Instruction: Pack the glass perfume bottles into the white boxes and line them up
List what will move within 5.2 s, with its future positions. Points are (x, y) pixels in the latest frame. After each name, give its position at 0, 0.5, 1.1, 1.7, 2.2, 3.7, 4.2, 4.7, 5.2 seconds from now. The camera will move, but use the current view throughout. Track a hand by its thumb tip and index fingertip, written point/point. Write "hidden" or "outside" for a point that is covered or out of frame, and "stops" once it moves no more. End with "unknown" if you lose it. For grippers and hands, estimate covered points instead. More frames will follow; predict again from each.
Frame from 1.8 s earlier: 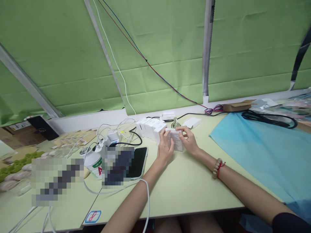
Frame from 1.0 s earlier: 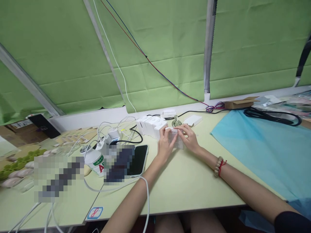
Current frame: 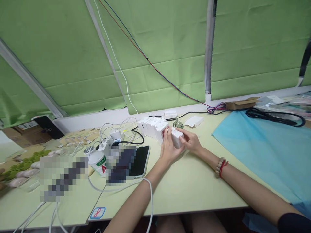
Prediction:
white perfume box with green picture: (176, 138) (169, 134) stops
white perfume box with printed text: (170, 115) (170, 115) (170, 115) (170, 115) (170, 115) (168, 115) (167, 115) (168, 110) (192, 101)
left hand: (184, 144)/(170, 126) (171, 138)/(171, 126) (192, 157)/(189, 158) (183, 151)/(182, 154) (184, 152)/(182, 155) (185, 152)/(183, 155) (185, 152)/(183, 155) (185, 152)/(183, 155) (187, 150)/(187, 149)
right hand: (180, 137)/(176, 129) (174, 142)/(174, 128) (185, 115)/(184, 113) (176, 111)/(173, 109) (172, 119)/(171, 114) (173, 115)/(177, 114) (173, 117)/(175, 116) (173, 113)/(175, 112) (191, 85)/(192, 86)

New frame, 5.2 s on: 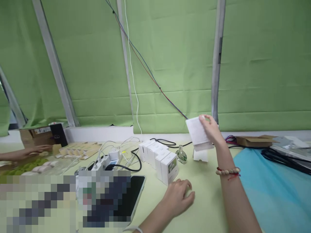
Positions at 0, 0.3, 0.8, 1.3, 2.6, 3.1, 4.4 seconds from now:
white perfume box with printed text: (199, 134) (199, 161) (193, 182) (195, 177) (180, 172) (176, 171) (176, 168)
plain white cardboard insert: (201, 155) hidden hidden hidden hidden hidden (200, 148)
left hand: (191, 193)/(191, 190) (191, 190)/(188, 192) (188, 192)/(188, 184) (193, 185)/(176, 163) (193, 206)/(195, 210) (187, 197)/(189, 200) (190, 200)/(194, 200)
right hand: (199, 116)/(201, 117) (190, 142)/(194, 136) (195, 171)/(196, 164) (186, 161)/(196, 169) (181, 160)/(183, 171) (182, 166)/(185, 171) (202, 136)/(202, 129)

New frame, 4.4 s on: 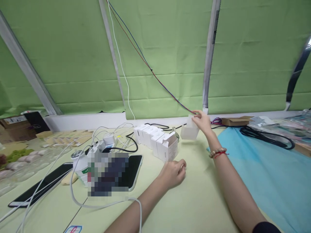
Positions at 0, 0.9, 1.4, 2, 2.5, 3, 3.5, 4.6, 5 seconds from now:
plain white cardboard insert: (190, 129) (188, 162) (189, 164) (185, 157) (187, 158) (185, 157) (186, 158) (192, 146) (193, 151)
left hand: (181, 169)/(184, 169) (169, 149)/(177, 166) (185, 159)/(181, 154) (179, 157)/(177, 147) (184, 160)/(177, 147) (185, 161)/(176, 147) (184, 160)/(176, 145) (173, 153)/(167, 144) (169, 152)/(161, 145)
right hand: (193, 118)/(193, 112) (183, 139)/(181, 131) (193, 140)/(191, 138) (190, 146)/(191, 150) (192, 145)/(192, 151) (191, 145)/(190, 150) (193, 143)/(189, 148) (195, 139)/(199, 137) (198, 136)/(193, 136)

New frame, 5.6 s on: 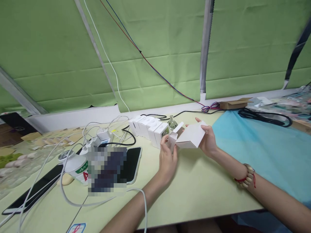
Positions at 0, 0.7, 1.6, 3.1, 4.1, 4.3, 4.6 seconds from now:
white perfume box with printed text: (174, 140) (178, 144) (179, 145) (180, 146) stops
plain white cardboard insert: (191, 136) (198, 128) (195, 130) (194, 130) stops
left hand: (175, 146)/(168, 136) (178, 149)/(176, 139) (180, 150)/(180, 142) (179, 149)/(180, 144) (184, 148)/(180, 143) stops
right hand: (201, 125)/(196, 118) (204, 122)/(209, 114) (200, 123)/(205, 117) (196, 130)/(201, 117) (191, 136)/(202, 115) (192, 136)/(200, 117) (193, 135)/(200, 118)

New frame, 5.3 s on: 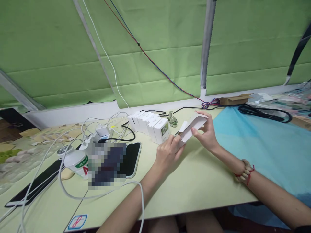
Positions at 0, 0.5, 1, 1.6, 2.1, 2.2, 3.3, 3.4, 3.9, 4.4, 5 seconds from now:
white perfume box with printed text: (180, 140) (179, 139) (181, 138) (183, 140) (181, 144) (180, 145) (172, 142) (172, 141) (178, 147) (178, 147) (177, 143)
plain white cardboard insert: (193, 127) (190, 126) (195, 131) (196, 130) (184, 123) (180, 122) hidden hidden hidden hidden hidden
left hand: (183, 144)/(180, 139) (180, 143)/(178, 137) (178, 145)/(180, 138) (181, 144)/(181, 140) (179, 141)/(171, 132) (177, 139)/(168, 129) (163, 135)/(166, 134) (165, 136)/(168, 133) (169, 137)/(171, 136) (168, 137)/(170, 139) (169, 137)/(162, 130)
right hand: (190, 129)/(197, 114) (187, 134)/(198, 113) (189, 128)/(203, 118) (189, 128)/(203, 116) (185, 135)/(199, 111) (184, 135)/(196, 112) (181, 139)/(183, 126) (179, 141)/(181, 128) (179, 139)/(181, 133) (178, 143)/(182, 131) (178, 140)/(185, 126)

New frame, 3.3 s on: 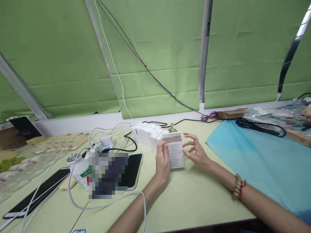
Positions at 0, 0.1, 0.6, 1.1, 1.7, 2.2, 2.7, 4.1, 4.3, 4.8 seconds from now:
white perfume box with printed text: (174, 153) (175, 152) (180, 158) (180, 159) (179, 154) (180, 156) (182, 159) (187, 163) (188, 162) (179, 156)
left hand: (166, 146)/(169, 145) (168, 147)/(170, 145) (171, 148)/(173, 147) (170, 148)/(172, 150) (172, 148)/(165, 141) (173, 148)/(175, 143) (176, 154)/(176, 152) (184, 159)/(184, 159) (183, 159)/(184, 157) (174, 150)/(174, 151)
right hand: (183, 150)/(184, 137) (180, 152)/(182, 139) (180, 150)/(183, 145) (180, 154)/(184, 143) (180, 151)/(186, 138) (185, 147)/(178, 142) (185, 146)/(178, 148) (177, 141)/(173, 139) (176, 141)/(172, 137) (175, 137)/(174, 131)

